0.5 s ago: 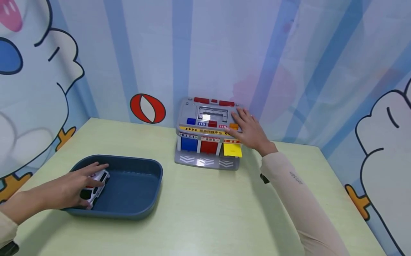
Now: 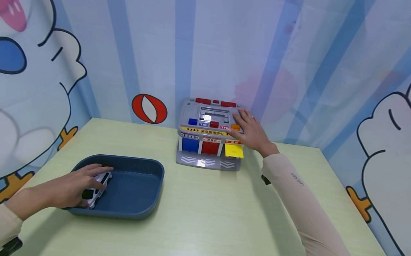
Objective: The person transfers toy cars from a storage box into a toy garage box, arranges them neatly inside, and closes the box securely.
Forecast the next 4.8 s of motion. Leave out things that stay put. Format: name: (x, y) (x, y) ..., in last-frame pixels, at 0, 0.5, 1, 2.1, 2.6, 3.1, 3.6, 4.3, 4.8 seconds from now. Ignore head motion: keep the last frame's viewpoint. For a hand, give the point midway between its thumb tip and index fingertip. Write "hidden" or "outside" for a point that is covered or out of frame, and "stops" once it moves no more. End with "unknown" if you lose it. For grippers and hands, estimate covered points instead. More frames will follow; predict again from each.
white toy car: (97, 188) (97, 188) (100, 187) (102, 185) (103, 175) (128, 171) (156, 170) (192, 176) (207, 173)
left hand: (109, 194) (110, 196) (113, 194) (113, 193) (115, 185) (136, 180) (159, 180) (193, 188) (206, 185)

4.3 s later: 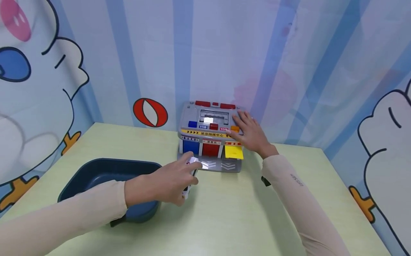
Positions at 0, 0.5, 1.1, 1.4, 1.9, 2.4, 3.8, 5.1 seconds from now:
white toy car: (189, 177) (203, 175) (216, 177) (222, 179) (227, 178) (231, 176) (233, 170) hidden
left hand: (193, 190) (207, 187) (218, 188) (222, 189) (227, 186) (231, 180) (235, 174) (231, 167)

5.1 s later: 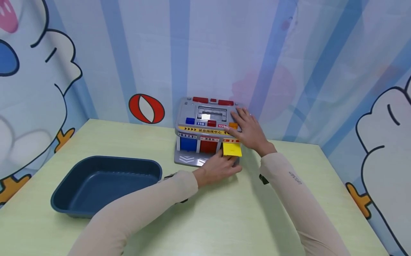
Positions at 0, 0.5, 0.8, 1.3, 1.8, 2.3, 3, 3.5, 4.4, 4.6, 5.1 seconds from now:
left hand: (229, 164) (225, 165) (223, 170) (221, 172) (224, 178) (225, 174) unknown

